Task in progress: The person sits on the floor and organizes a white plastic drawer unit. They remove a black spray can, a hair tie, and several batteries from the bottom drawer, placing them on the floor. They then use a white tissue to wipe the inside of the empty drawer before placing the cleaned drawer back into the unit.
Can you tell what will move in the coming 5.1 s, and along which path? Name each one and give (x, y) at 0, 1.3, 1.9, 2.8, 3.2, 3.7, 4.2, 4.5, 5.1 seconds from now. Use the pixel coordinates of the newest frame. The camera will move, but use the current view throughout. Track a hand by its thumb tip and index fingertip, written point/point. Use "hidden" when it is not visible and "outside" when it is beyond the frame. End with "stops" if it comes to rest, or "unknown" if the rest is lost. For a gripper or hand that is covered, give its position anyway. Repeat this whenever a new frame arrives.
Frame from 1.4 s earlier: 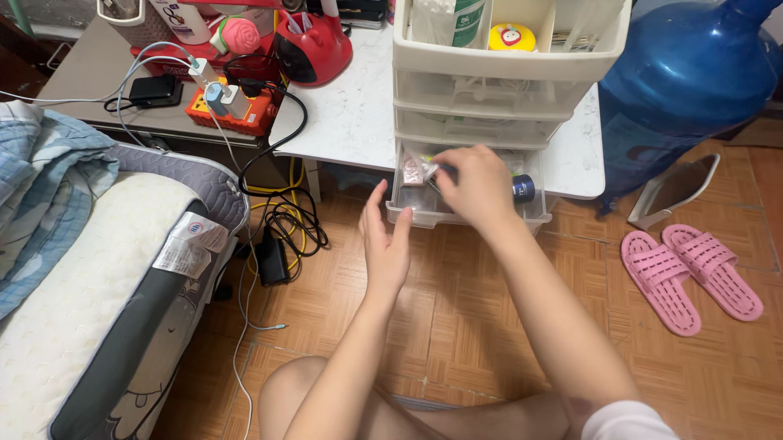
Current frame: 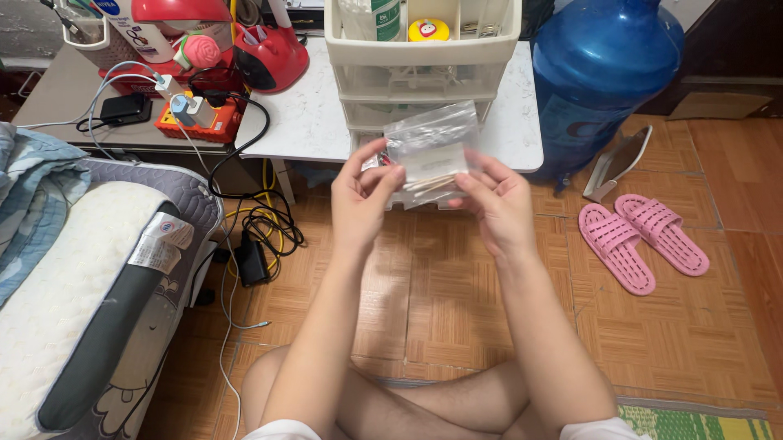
clear packet of cotton swabs with green-blue label: (432, 153) (498, 134) stops
dark Nivea spray can: hidden (366, 139) (336, 178) (395, 181) (406, 206) (407, 207) (398, 185) (404, 186) (389, 188)
purple mini notepad on a ring: hidden (417, 154) (413, 155) (432, 157) (419, 178) (417, 174) (430, 164) (434, 172) (419, 162)
left hand: (400, 171)/(386, 141) (367, 137)/(332, 97) (325, 157)/(323, 133) (430, 173)/(421, 152) (408, 179)/(425, 156) (402, 177)/(426, 154) (439, 189)/(418, 168) (436, 197)/(414, 172) (426, 185)/(406, 167)
right hand: (463, 177)/(463, 151) (473, 128)/(469, 114) (436, 150)/(426, 144) (435, 138)/(434, 132) (433, 130)/(427, 122) (437, 130)/(429, 116) (445, 176)/(445, 132) (484, 162)/(484, 147) (524, 186)/(524, 176)

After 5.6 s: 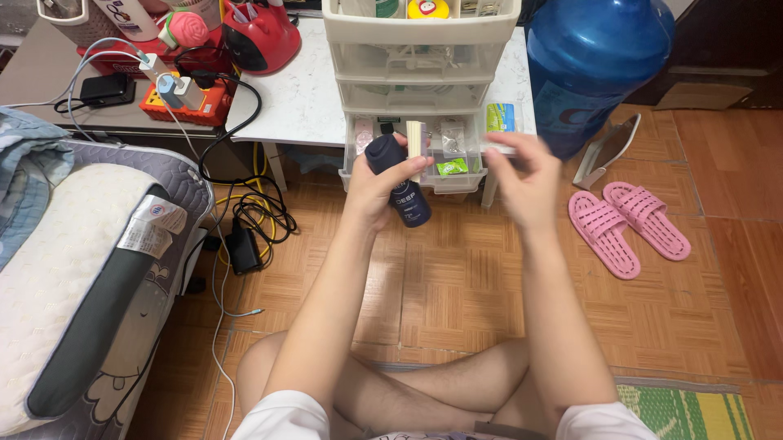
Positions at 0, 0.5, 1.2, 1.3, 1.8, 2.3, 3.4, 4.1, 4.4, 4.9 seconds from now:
dark Nivea spray can: (399, 182) (407, 190) (428, 183) (424, 179) (429, 186) (466, 159) (537, 110) (536, 107) stops
purple mini notepad on a ring: (415, 142) (421, 157) (460, 150) (469, 137) (514, 119) (501, 131) (494, 126) stops
small green candy packet: (451, 166) (451, 166) (451, 166) (451, 166) (451, 166) (451, 166) (451, 166) (451, 166) (416, 159) (401, 131)
left hand: (421, 162)/(409, 141) (417, 165)/(423, 137) (456, 181)/(443, 151) (455, 174)/(431, 153) (464, 192)/(439, 164) (497, 162)/(467, 121) (411, 183)/(399, 176) (396, 175)/(384, 169) (391, 181)/(380, 166) (347, 147)/(349, 132)
right hand: (486, 154)/(493, 132) (450, 156)/(448, 143) (448, 169)/(457, 123) (457, 152)/(466, 115) (498, 127)/(513, 107) (506, 145)/(505, 116) (517, 126)/(545, 106) (498, 117)/(540, 82) (430, 158)/(415, 146) (415, 139)/(403, 107)

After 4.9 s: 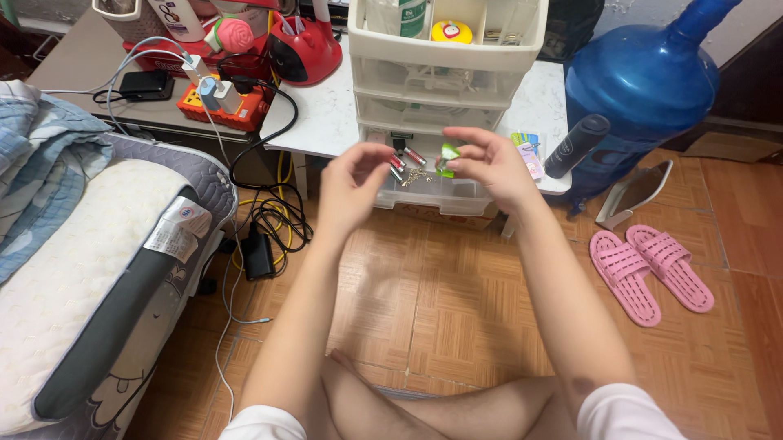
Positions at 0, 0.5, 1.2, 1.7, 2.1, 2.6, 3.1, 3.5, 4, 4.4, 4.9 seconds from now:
small green candy packet: (448, 160) (464, 163) (554, 168) (509, 220) (489, 262) (482, 267) stops
small clear zip bag with metal pieces: (488, 163) (488, 163) (488, 163) (463, 159) (468, 173) (478, 161) (408, 150) (407, 160) (411, 175) (380, 166) (367, 155)
left hand: (386, 166)/(389, 152) (454, 174)/(446, 164) (423, 162)/(418, 142) (460, 171)/(440, 158) (464, 161)/(453, 160) (461, 153)/(455, 139) (392, 141)/(385, 131) (394, 151)/(398, 133) (414, 156)/(420, 154) (384, 139)/(376, 141) (359, 138)/(352, 141)
right hand: (453, 165)/(444, 133) (474, 171)/(464, 142) (570, 170)/(576, 164) (525, 212)/(518, 205) (495, 260)/(491, 245) (536, 162)/(526, 156) (497, 148)/(491, 139) (434, 153)/(427, 146) (421, 166)/(423, 161) (433, 151)/(429, 138) (391, 177)/(403, 147)

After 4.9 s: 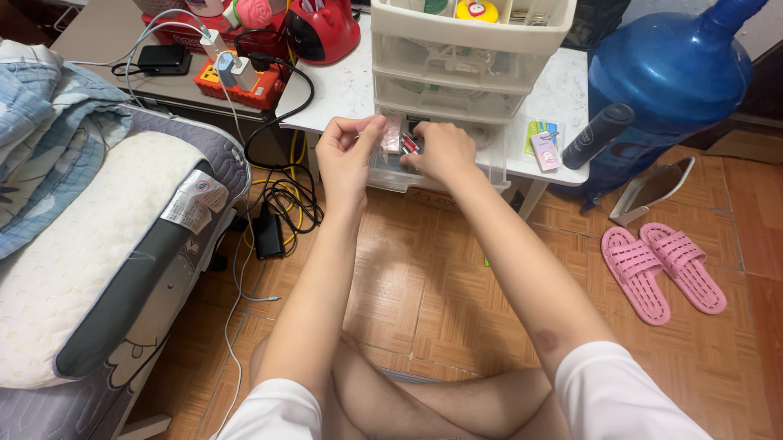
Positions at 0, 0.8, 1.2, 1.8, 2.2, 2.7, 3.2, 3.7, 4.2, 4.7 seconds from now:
small clear zip bag with metal pieces: (387, 138) (383, 138) (373, 134) (379, 144) (376, 143) (387, 140) (382, 141) (388, 154) (440, 156) (474, 147)
small white hair clip: hidden hidden hidden hidden hidden hidden hidden (423, 116) (494, 133) (563, 148)
small pink box: (391, 136) (391, 136) (391, 136) (394, 161) stops
bunch of red and green batteries: (410, 145) (416, 145) (414, 146) hidden hidden hidden hidden (433, 165) stops
left hand: (377, 122)/(369, 124) (381, 120)/(376, 105) (368, 112)/(367, 105) (374, 121)/(366, 119) (371, 120)/(363, 117) (379, 120)/(368, 114) (377, 120)/(368, 114) (389, 124)/(380, 115) (437, 129)/(442, 111) (461, 131)/(478, 113)
right hand: (405, 164)/(419, 134) (425, 163)/(423, 142) (425, 149)/(420, 134) (389, 143)/(391, 116) (393, 145)/(404, 148) (412, 133)/(400, 122) (398, 137)/(398, 129) (434, 128)/(433, 118) (501, 139)/(499, 127) (563, 149)/(574, 141)

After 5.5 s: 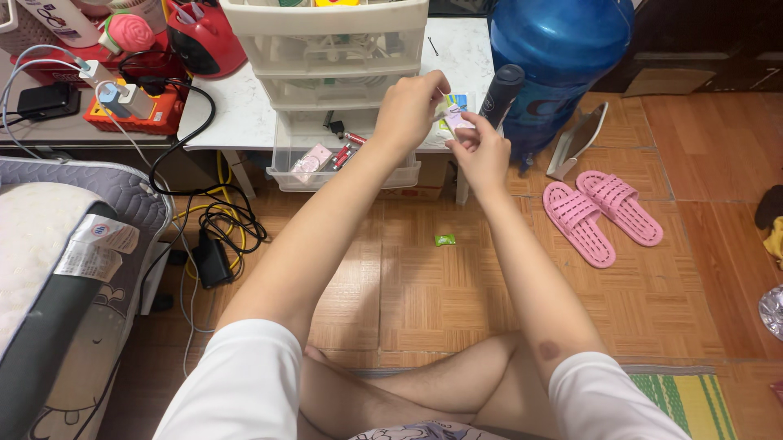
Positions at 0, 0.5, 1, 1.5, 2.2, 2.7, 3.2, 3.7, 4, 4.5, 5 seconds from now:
small clear zip bag with metal pieces: (439, 116) (427, 134) (427, 134) (427, 134) (427, 134) (427, 134) (427, 134) hidden hidden hidden hidden
small white hair clip: (453, 138) (454, 113) hidden hidden hidden hidden hidden hidden hidden hidden hidden
spiral hair tie: (392, 119) (392, 119) (388, 119) (388, 127) (407, 117) (460, 185) (439, 240) (438, 255) stops
left hand: (439, 98)/(443, 90) (378, 90)/(384, 75) (354, 149)/(352, 133) (347, 149)/(342, 124) (346, 150)/(347, 129) (346, 167)/(342, 154) (366, 175)/(363, 162) (333, 143)/(340, 123) (348, 147)/(353, 137) (366, 142)/(367, 133) (363, 146)/(368, 141)
right hand: (448, 141)/(463, 116) (450, 117)/(459, 105) (399, 124)/(390, 118) (395, 131)/(401, 130) (427, 127)/(415, 123) (463, 200)/(467, 192) (434, 244)/(441, 245) (403, 123)/(403, 116) (395, 137)/(396, 134) (394, 139)/(395, 140) (401, 148)/(397, 147)

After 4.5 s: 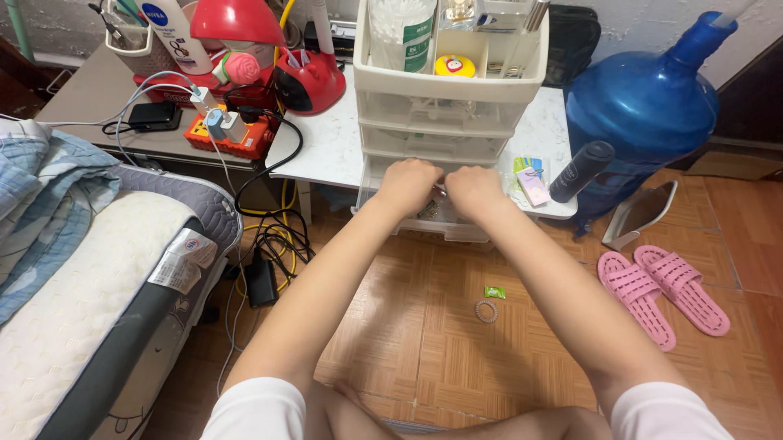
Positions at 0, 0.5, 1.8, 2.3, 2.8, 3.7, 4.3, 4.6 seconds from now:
black binder clip: hidden hidden hidden (423, 196) (448, 176) hidden hidden hidden
red battery: (439, 188) hidden (434, 202) (441, 203) (441, 203) (435, 199) (455, 175) (464, 172)
left hand: (435, 193)/(438, 185) (431, 195)/(436, 191) (416, 189)/(408, 182) (412, 194)/(421, 186) (433, 171)/(437, 163) (413, 208)/(419, 191) (417, 207)/(417, 193) (410, 200)/(416, 194)
right hand: (460, 192)/(460, 193) (466, 202)/(461, 200) (446, 204)/(446, 193) (453, 193)/(453, 182) (461, 176)/(455, 162) (451, 195)/(444, 188) (464, 178)/(467, 171) (473, 177)/(476, 169)

